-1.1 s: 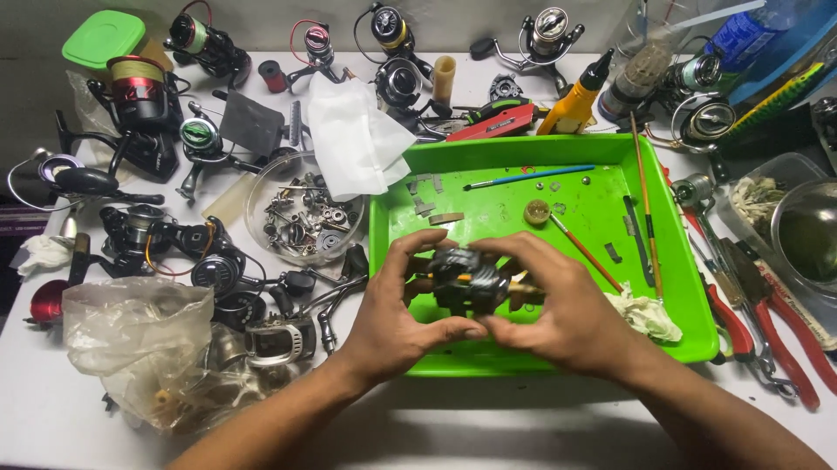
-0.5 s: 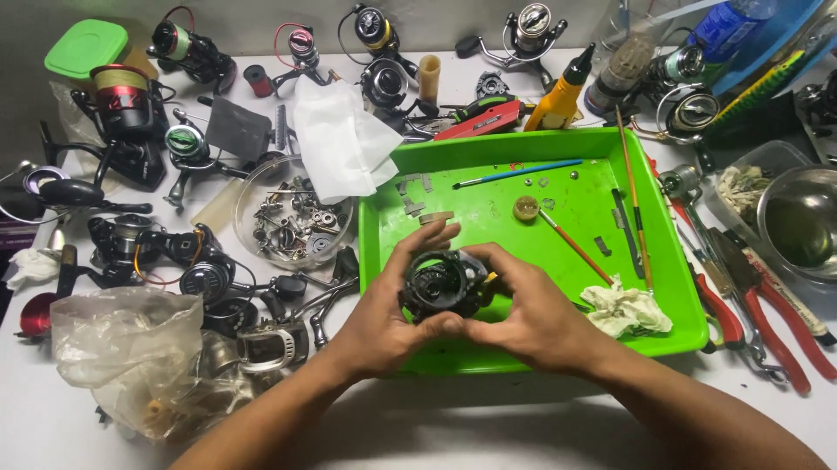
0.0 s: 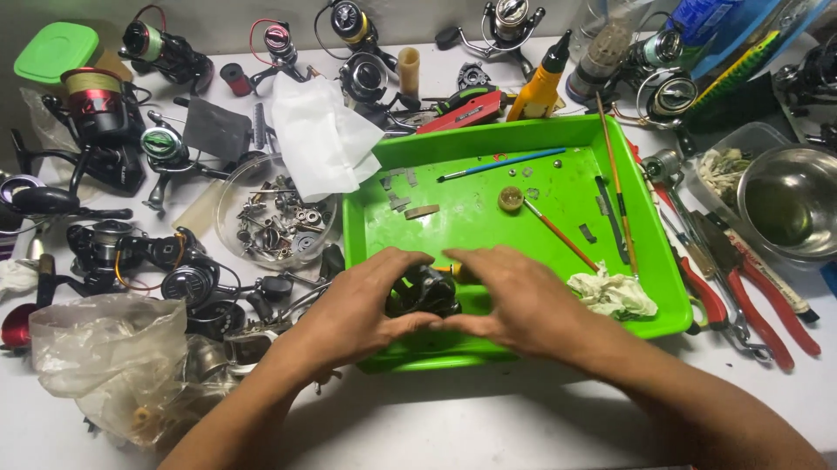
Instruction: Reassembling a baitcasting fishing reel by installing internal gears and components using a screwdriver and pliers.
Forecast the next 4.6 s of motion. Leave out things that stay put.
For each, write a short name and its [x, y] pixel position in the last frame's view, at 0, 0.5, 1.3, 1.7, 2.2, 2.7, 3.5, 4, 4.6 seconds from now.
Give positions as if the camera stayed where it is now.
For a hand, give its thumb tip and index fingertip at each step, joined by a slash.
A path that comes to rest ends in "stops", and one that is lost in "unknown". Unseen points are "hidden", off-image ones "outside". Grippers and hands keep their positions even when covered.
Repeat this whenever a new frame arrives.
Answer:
black baitcasting reel frame: [422, 294] [433, 291] [447, 303] stops
crumpled stained white rag: [612, 294] [602, 300] [450, 240] [468, 273] [458, 257] [466, 243] [440, 226] [419, 221] [404, 225]
left hand: [439, 325]/[434, 259] [440, 313]/[425, 256] [456, 219]/[460, 224] [465, 240]/[461, 256] [473, 255]/[467, 253] [463, 246]/[470, 232] [444, 228]/[455, 225] [421, 224]/[427, 212] [459, 323]/[470, 296]
right hand: [454, 318]/[451, 254] [616, 314]/[615, 290] [502, 239]/[502, 210] [472, 272]/[479, 234] [469, 284]/[478, 235] [490, 245]/[490, 216] [561, 334]/[556, 330] [554, 332]/[563, 326] [542, 323]/[535, 312]

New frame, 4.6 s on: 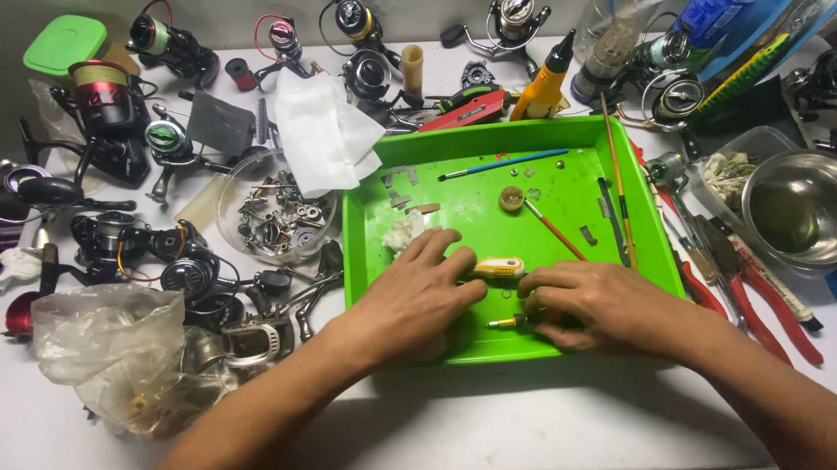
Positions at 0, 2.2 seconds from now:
left hand: [456, 322]/[467, 296] [763, 179]/[762, 175]
right hand: [540, 325]/[533, 313] outside

